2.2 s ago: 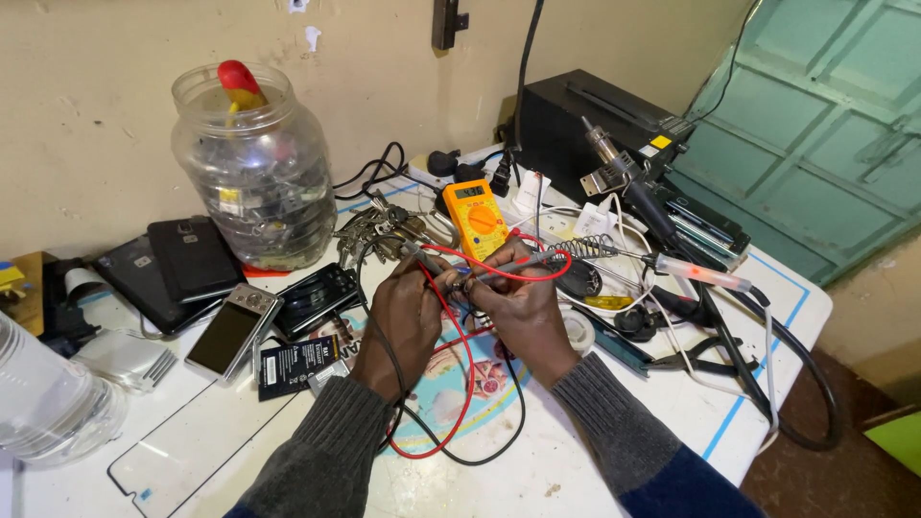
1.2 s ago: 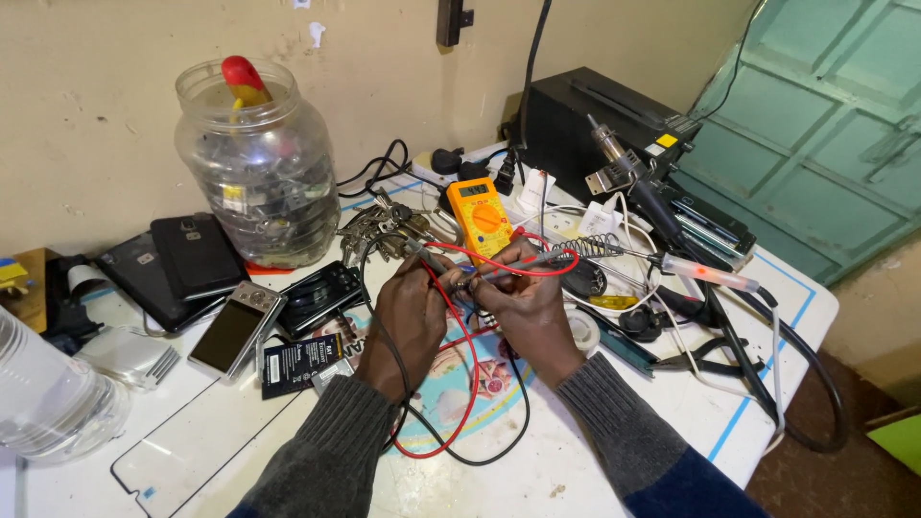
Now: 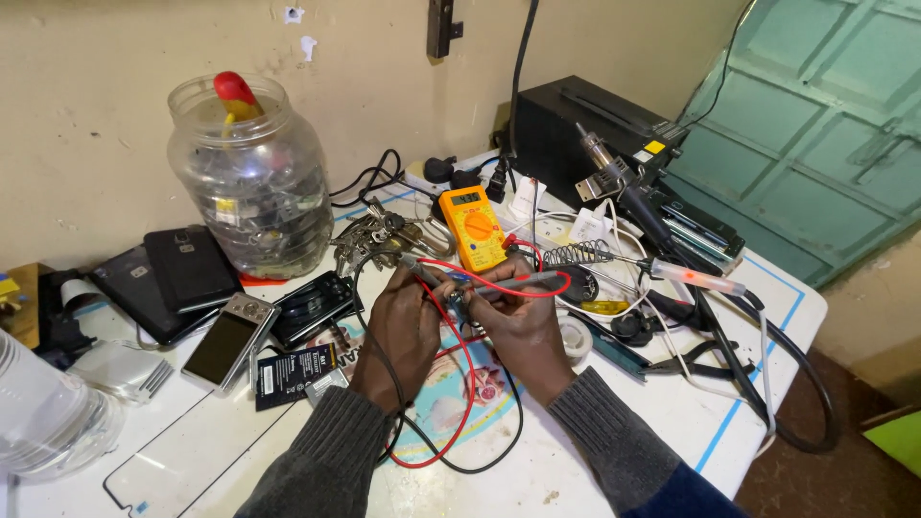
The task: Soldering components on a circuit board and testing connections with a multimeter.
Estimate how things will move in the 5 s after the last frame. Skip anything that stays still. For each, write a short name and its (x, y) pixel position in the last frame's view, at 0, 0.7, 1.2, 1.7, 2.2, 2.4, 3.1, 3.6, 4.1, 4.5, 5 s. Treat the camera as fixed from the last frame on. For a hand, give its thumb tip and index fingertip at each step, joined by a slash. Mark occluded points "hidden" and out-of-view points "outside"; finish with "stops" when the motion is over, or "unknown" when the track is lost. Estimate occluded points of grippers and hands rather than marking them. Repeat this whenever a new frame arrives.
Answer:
grey multimeter probe with black lead: (422, 272) (420, 271) (411, 266) (409, 267) (407, 263) (409, 265) (409, 262) (410, 261) (414, 264) (409, 261) (404, 263)
left hand: (444, 287)/(451, 291) (443, 288)/(452, 292) (438, 286)/(443, 286) (440, 284)/(445, 285) (435, 280)/(441, 281) (439, 283)/(445, 285) (432, 286)/(435, 286) (433, 285)/(437, 284) (437, 287)/(440, 287) (426, 284)/(434, 280) (432, 280)/(437, 277)

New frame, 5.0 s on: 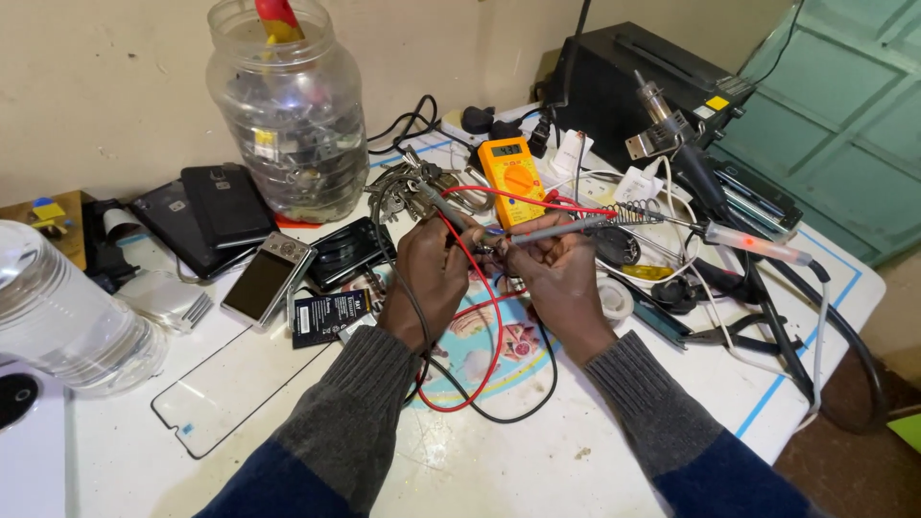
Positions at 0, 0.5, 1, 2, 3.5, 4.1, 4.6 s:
left hand: (474, 229)/(477, 226) (474, 230)/(477, 229) (473, 231)/(476, 230) (471, 226)/(480, 229) (470, 233)/(488, 236) stops

